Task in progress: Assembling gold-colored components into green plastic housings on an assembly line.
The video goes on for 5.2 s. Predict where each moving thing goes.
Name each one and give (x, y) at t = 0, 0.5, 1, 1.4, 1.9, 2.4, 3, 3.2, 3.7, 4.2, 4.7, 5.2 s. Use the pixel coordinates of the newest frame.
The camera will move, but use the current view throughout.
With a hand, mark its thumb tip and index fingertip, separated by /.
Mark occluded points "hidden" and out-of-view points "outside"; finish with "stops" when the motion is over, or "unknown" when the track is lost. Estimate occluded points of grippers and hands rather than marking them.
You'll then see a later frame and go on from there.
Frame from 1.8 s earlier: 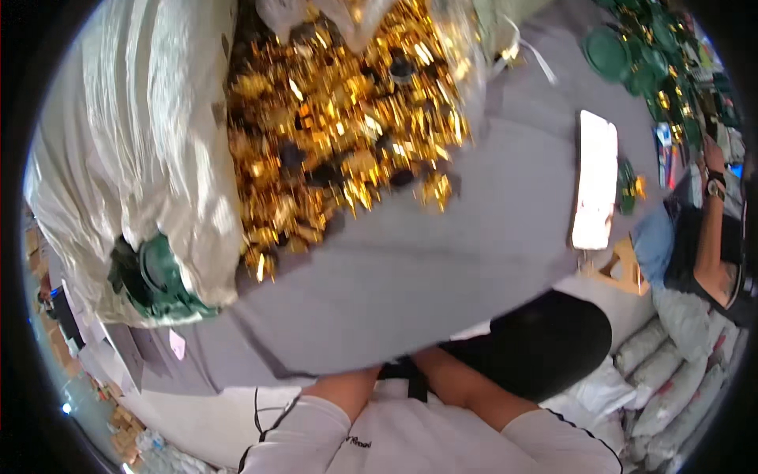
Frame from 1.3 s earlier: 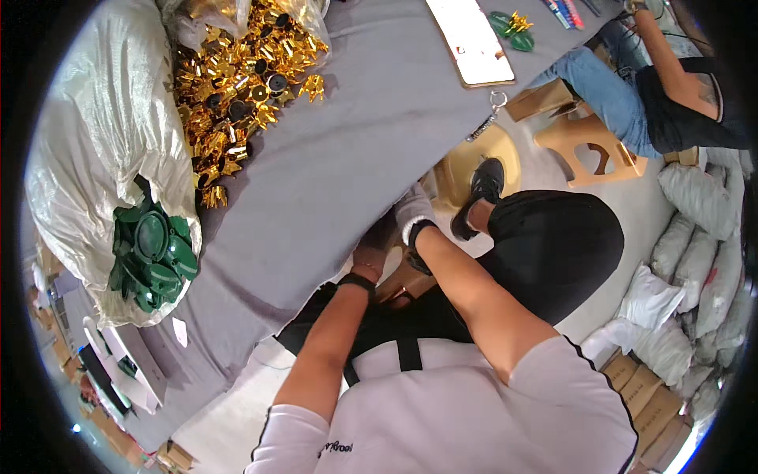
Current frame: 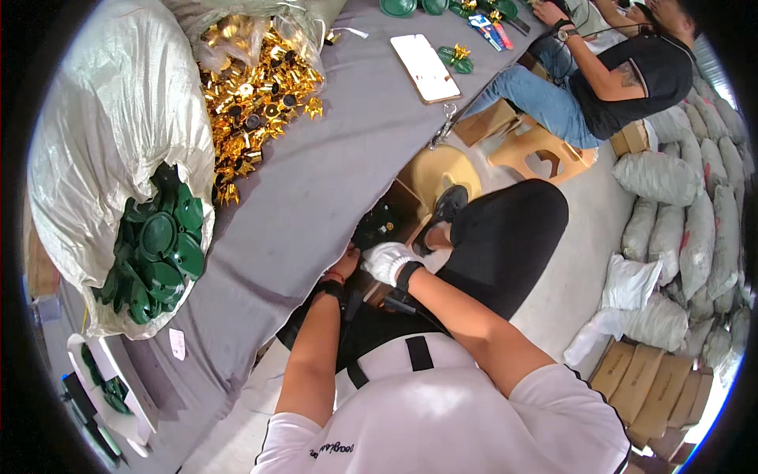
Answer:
brown cardboard box: (385, 231) (378, 243) (372, 245) (412, 228) (368, 227) stops
stack of green plastic discs: hidden hidden hidden hidden hidden hidden (169, 261) (191, 266) (175, 299) (184, 326) (196, 340) (196, 367)
left hand: (359, 249)/(353, 246) (349, 266)/(338, 255) (336, 299)/(329, 288) (377, 271)/(371, 259) (282, 290)/(264, 258) (224, 243)/(177, 206) (183, 275)/(146, 252) (191, 278)/(168, 253) (166, 296)/(160, 269) (166, 347)/(169, 293) (175, 360)/(171, 313) (185, 379)/(171, 345)
right hand: (365, 265)/(373, 263) (393, 238)/(418, 218) (402, 220)/(405, 222) (439, 229)/(451, 237) (315, 127)/(313, 82) (284, 127)/(278, 90) (193, 275)/(151, 242) (195, 217)/(175, 204) (156, 271)/(133, 251) (196, 322)/(156, 301) (201, 258)/(173, 235) (185, 315)/(154, 274)

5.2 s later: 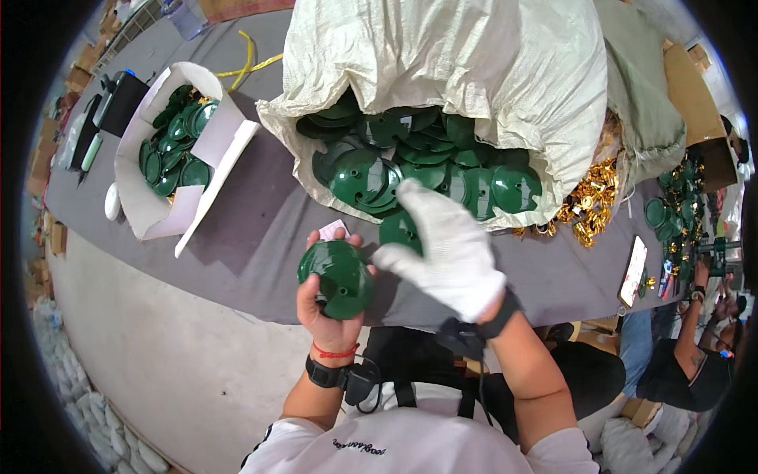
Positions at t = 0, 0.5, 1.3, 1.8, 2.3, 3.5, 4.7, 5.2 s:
stack of green plastic discs: (335, 278) (428, 256) (545, 326) (528, 349) (497, 345) (484, 344) (462, 343) (482, 348)
gold plastic crown: hidden hidden (558, 346) (533, 359) hidden hidden hidden hidden
gold plastic crown: hidden hidden (597, 243) (597, 243) (597, 243) (667, 289) hidden hidden
left hand: (313, 276)/(325, 229) (401, 265)/(416, 224) (554, 345)/(548, 294) (532, 371)/(539, 327) (508, 343)/(511, 331) (496, 328)/(503, 336) (464, 317)/(481, 325) (493, 329)/(496, 333)
right hand: (396, 242)/(418, 183) (443, 284)/(449, 254) (550, 353)/(566, 329) (533, 365)/(531, 356) (598, 259)/(622, 244) (668, 291)/(662, 280) (631, 146)/(623, 140) (558, 250)/(595, 217)

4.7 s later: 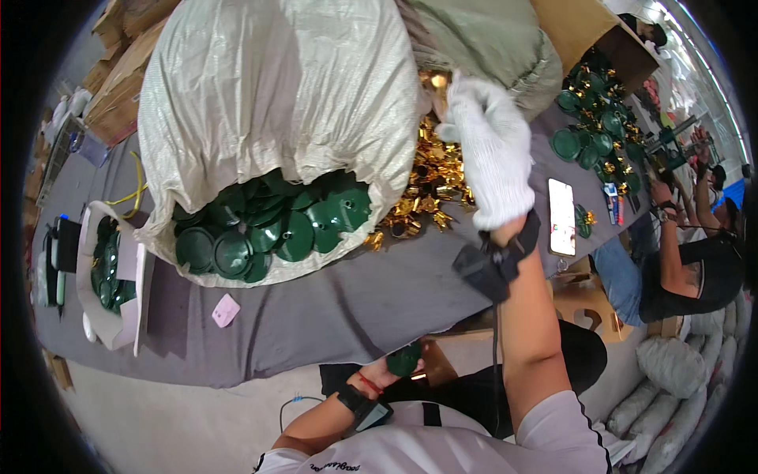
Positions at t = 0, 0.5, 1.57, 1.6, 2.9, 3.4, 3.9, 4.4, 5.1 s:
stack of green plastic discs: (405, 358) (422, 358) (441, 351) (440, 352) (447, 330) (449, 353) (444, 358) (447, 354) (452, 348)
gold plastic crown: hidden hidden (494, 233) (494, 233) (493, 231) (460, 362) (453, 374) hidden hidden
gold plastic crown: hidden hidden (446, 262) (446, 262) (446, 262) (446, 262) (446, 262) (446, 262) (470, 348)
left hand: (397, 333)/(418, 334) (426, 336)/(435, 338) (441, 329)/(449, 321) (442, 330)/(449, 321) (439, 310)/(455, 312) (450, 327)/(466, 329) (454, 335)/(466, 338) (436, 320)/(440, 319) (442, 320)/(467, 331)
right hand: (450, 99)/(450, 98) (441, 241)/(471, 190) (454, 359)/(452, 365) (452, 360)/(452, 363) (498, 244)/(517, 224) (458, 367)/(467, 341) (456, 370)/(459, 348) (494, 309)/(505, 299) (462, 357)/(471, 335)

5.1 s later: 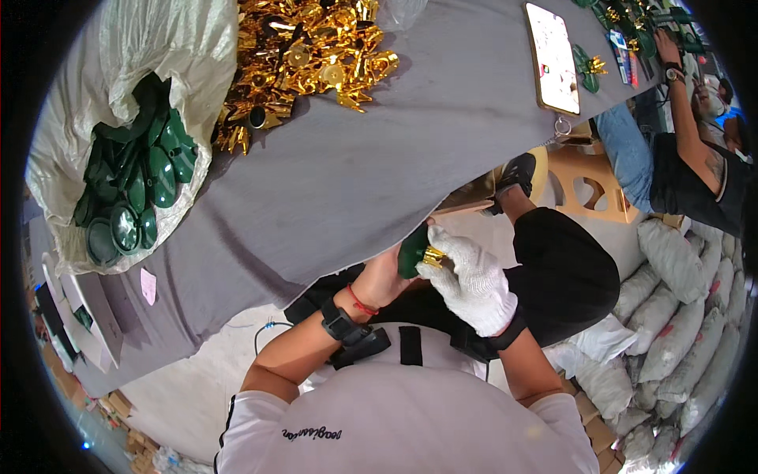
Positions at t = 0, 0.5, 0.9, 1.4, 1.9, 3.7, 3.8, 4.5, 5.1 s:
stack of green plastic discs: (413, 251) (410, 255) (414, 232) (414, 240) (416, 251) hidden hidden hidden hidden
gold plastic crown: (354, 98) (354, 98) (354, 98) (420, 122) (439, 255) hidden hidden hidden hidden
left hand: (392, 216)/(432, 223) (405, 225)/(432, 230) (403, 213)/(415, 207) (381, 196)/(395, 184) (389, 219)/(441, 227) (162, 169)/(112, 140) (165, 161)/(113, 131) (132, 152)/(98, 140) (96, 146)/(91, 147)
right hand: (425, 268)/(434, 236) (428, 269)/(424, 234) (438, 223)/(450, 220) (421, 153)/(431, 138) (431, 269)/(428, 263) (156, 163)/(131, 117) (157, 148)/(135, 104) (177, 107)/(183, 92) (117, 108)/(117, 86)

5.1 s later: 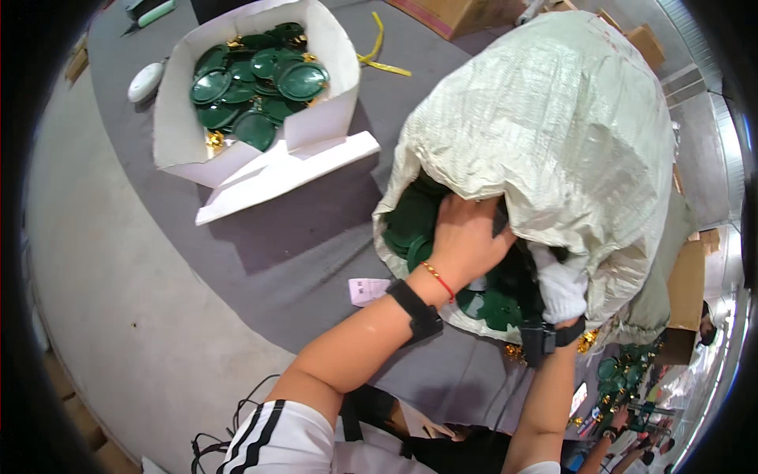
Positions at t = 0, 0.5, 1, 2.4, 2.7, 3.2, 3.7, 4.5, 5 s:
stack of green plastic discs: hidden hidden hidden (489, 344) (464, 395) (488, 409) (456, 450) (435, 453) (423, 453)
pair of gold plastic crowns: hidden hidden hidden hidden hidden (542, 407) (448, 462) (416, 468) (419, 464)
left hand: (514, 223)/(499, 192) (513, 235)/(511, 197) (507, 241)/(507, 205) (489, 322)/(504, 297) (463, 378)/(491, 355) (494, 403)/(504, 385) (449, 471)/(469, 440) (439, 467)/(439, 447) (412, 470)/(436, 447)
right hand: (533, 241)/(542, 228) (498, 261)/(512, 232) (499, 251)/(517, 236) (477, 368)/(527, 337) (557, 391)/(569, 379) (539, 410)/(550, 397) (453, 464)/(448, 451) (423, 465)/(414, 460) (427, 463)/(421, 452)

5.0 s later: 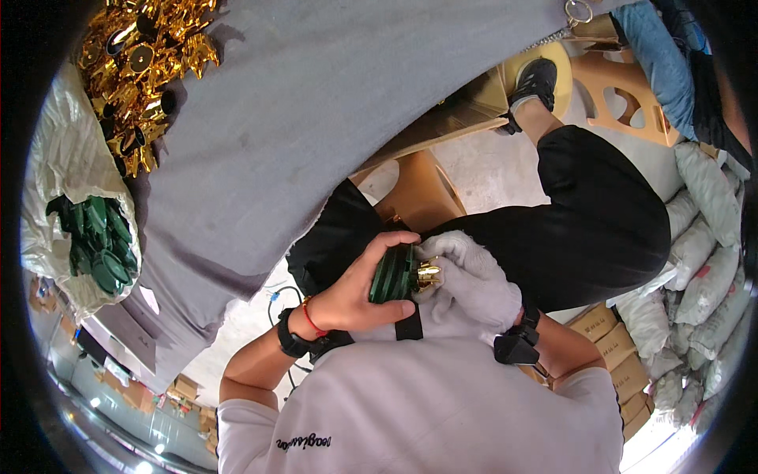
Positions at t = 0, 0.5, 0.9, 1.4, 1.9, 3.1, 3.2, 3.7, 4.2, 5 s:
stack of green plastic discs: (394, 273) (390, 265) (381, 244) (376, 252) (381, 256) (372, 231) (365, 238) (370, 250) (381, 241) (337, 250)
pair of gold plastic crowns: (429, 275) (433, 260) (440, 235) (439, 220) (435, 254) (413, 225) (410, 236) (418, 253) hidden hidden
left hand: (405, 309)/(415, 238) (408, 303)/(410, 229) (409, 278)/(395, 200) (402, 283)/(387, 206) (408, 290)/(396, 214) (395, 244)/(394, 183) (381, 245)/(392, 187) (371, 246)/(393, 201) (396, 259)/(405, 217) (334, 231)/(369, 206)
right hand: (437, 264)/(422, 250) (422, 281)/(422, 253) (425, 244)/(432, 213) (428, 230)/(427, 189) (420, 270)/(420, 229) (412, 247)/(407, 190) (409, 249)/(407, 198) (397, 273)/(421, 262) (400, 267)/(418, 296) (332, 130)/(289, 58)

